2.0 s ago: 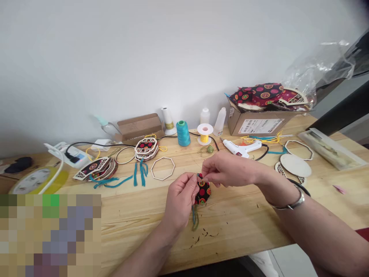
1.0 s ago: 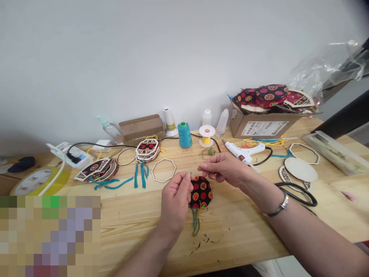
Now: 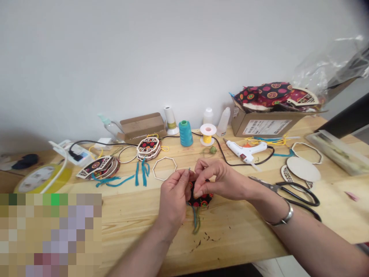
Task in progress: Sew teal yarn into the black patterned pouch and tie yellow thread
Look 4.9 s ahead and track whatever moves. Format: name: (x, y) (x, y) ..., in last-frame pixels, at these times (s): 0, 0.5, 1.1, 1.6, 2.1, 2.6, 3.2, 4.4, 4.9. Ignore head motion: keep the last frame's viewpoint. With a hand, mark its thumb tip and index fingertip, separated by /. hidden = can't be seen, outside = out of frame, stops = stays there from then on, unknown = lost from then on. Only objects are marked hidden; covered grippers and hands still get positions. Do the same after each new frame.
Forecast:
teal yarn strand: (194, 211) (193, 210) (194, 211) (195, 211) (195, 210) (195, 181) (197, 174) (191, 203) (191, 203)
thin yellow thread: (192, 189) (191, 178) (192, 170) hidden hidden hidden hidden hidden (193, 179)
left hand: (191, 170)/(194, 174) (193, 172)/(195, 181) (194, 172)/(196, 178) (194, 171)/(197, 179) (196, 173)/(197, 188) (196, 173)/(201, 179) (198, 174)/(201, 180) (187, 168)/(189, 170) (188, 168)/(189, 171)
right hand: (195, 193)/(194, 195) (190, 176)/(193, 175) (194, 170)/(191, 164) (197, 172)/(190, 169) (197, 178)/(194, 173) (196, 170)/(200, 174) (197, 163)/(197, 169) (193, 190)/(190, 194) (195, 191)/(197, 197)

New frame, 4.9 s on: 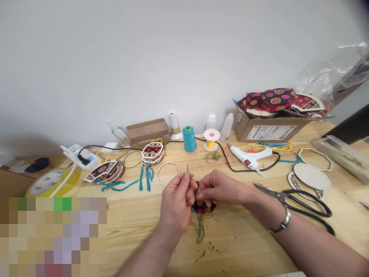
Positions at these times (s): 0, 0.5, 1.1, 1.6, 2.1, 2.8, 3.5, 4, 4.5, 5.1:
teal yarn strand: (195, 210) (195, 211) (199, 212) (206, 174) (210, 160) (200, 179) (196, 196) (195, 211) (198, 216) (199, 216)
thin yellow thread: (197, 185) (197, 185) hidden hidden hidden hidden hidden (198, 176) hidden hidden
left hand: (192, 174)/(193, 176) (193, 174)/(193, 179) (200, 180)/(203, 186) (202, 183)/(206, 183) (188, 176)/(178, 160) (202, 181)/(205, 189) (197, 177)/(200, 182) (197, 177)/(199, 183) (204, 183)/(206, 192) (203, 182)/(205, 187)
right hand: (199, 198)/(201, 204) (198, 200)/(200, 206) (200, 179)/(198, 175) (210, 162)/(215, 166) (225, 149)/(229, 153) (209, 205)/(209, 213) (210, 242)/(208, 253) (201, 173)/(203, 178) (197, 178)/(201, 184) (198, 176)/(201, 181)

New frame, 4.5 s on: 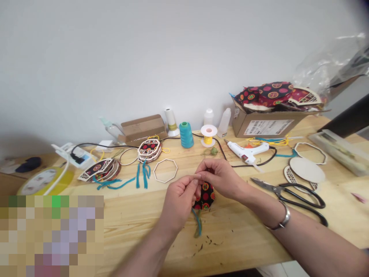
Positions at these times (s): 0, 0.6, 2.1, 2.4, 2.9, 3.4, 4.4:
black-handled scissors: (285, 192) (285, 192) (283, 196) (254, 186) (242, 195) (224, 189) (225, 190)
left hand: (200, 179)/(203, 188) (200, 178)/(202, 183) (198, 176)/(201, 179) (197, 175)/(200, 177) (195, 174)/(198, 177) (198, 176)/(200, 180) (195, 175)/(197, 179)
right hand: (194, 175)/(197, 180) (195, 172)/(198, 177) (292, 202)/(282, 184) (257, 191)/(255, 180) (232, 202)/(246, 202) (215, 196)/(236, 197) (218, 202)/(234, 200)

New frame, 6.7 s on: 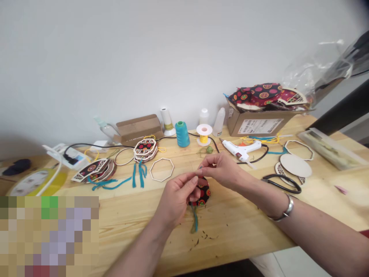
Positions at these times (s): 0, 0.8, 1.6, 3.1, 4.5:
teal yarn strand: (193, 208) (184, 202) (187, 173) (186, 173) (190, 171)
thin yellow thread: hidden (197, 172) (192, 162) (196, 184) (193, 174)
left hand: (199, 177)/(204, 174) (190, 170)/(191, 174) (191, 172)/(193, 176) (188, 172)/(193, 174) (190, 173)/(194, 182)
right hand: (196, 172)/(201, 175) (206, 172)/(203, 175) (194, 151)/(195, 155) (204, 179)/(200, 190) (194, 171)/(192, 171)

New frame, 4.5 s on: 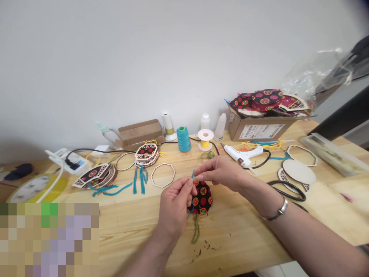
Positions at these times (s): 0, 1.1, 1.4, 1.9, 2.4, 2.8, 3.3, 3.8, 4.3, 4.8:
teal yarn strand: (192, 178) (192, 177) (194, 178) (199, 174) (196, 166) (194, 182) (189, 184) (189, 192) (188, 215) (188, 219)
left hand: (192, 180)/(196, 188) (192, 180)/(196, 187) (194, 181)/(197, 191) (197, 183)/(202, 182) (181, 175)/(173, 163) (197, 182)/(206, 192) (193, 178)/(198, 184) (194, 178)/(196, 183) (193, 178)/(195, 186) (196, 182)/(196, 195)
right hand: (196, 178)/(194, 177) (195, 175)/(193, 173) (195, 177)/(192, 175) (201, 165)/(202, 171) (211, 154)/(215, 159) (198, 180)/(202, 184) (205, 222)/(203, 233) (203, 236)/(203, 246) (196, 175)/(204, 186) (188, 177)/(195, 182)

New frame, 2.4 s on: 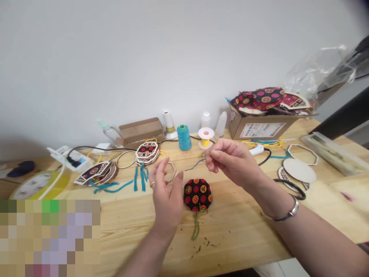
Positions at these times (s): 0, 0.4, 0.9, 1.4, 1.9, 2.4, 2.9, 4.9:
teal yarn strand: (197, 164) (194, 180) (189, 182) (189, 190) (188, 212) (188, 216) (189, 217) (186, 213)
black-handled scissors: (283, 186) (283, 186) (283, 186) (283, 186) (283, 186) (283, 186) (283, 186) (228, 184)
left hand: (181, 173)/(174, 161) (197, 180)/(206, 189) (194, 176)/(198, 182) (194, 176)/(196, 181) (193, 175)/(195, 184) (196, 180)/(196, 193) (196, 178)/(195, 188) (191, 174)/(194, 177)
right hand: (212, 152)/(216, 157) (198, 177)/(202, 182) (205, 219)/(203, 229) (203, 233)/(203, 242) (196, 173)/(204, 184) (188, 175)/(196, 179) (188, 174)/(196, 179) (221, 190)/(229, 197)

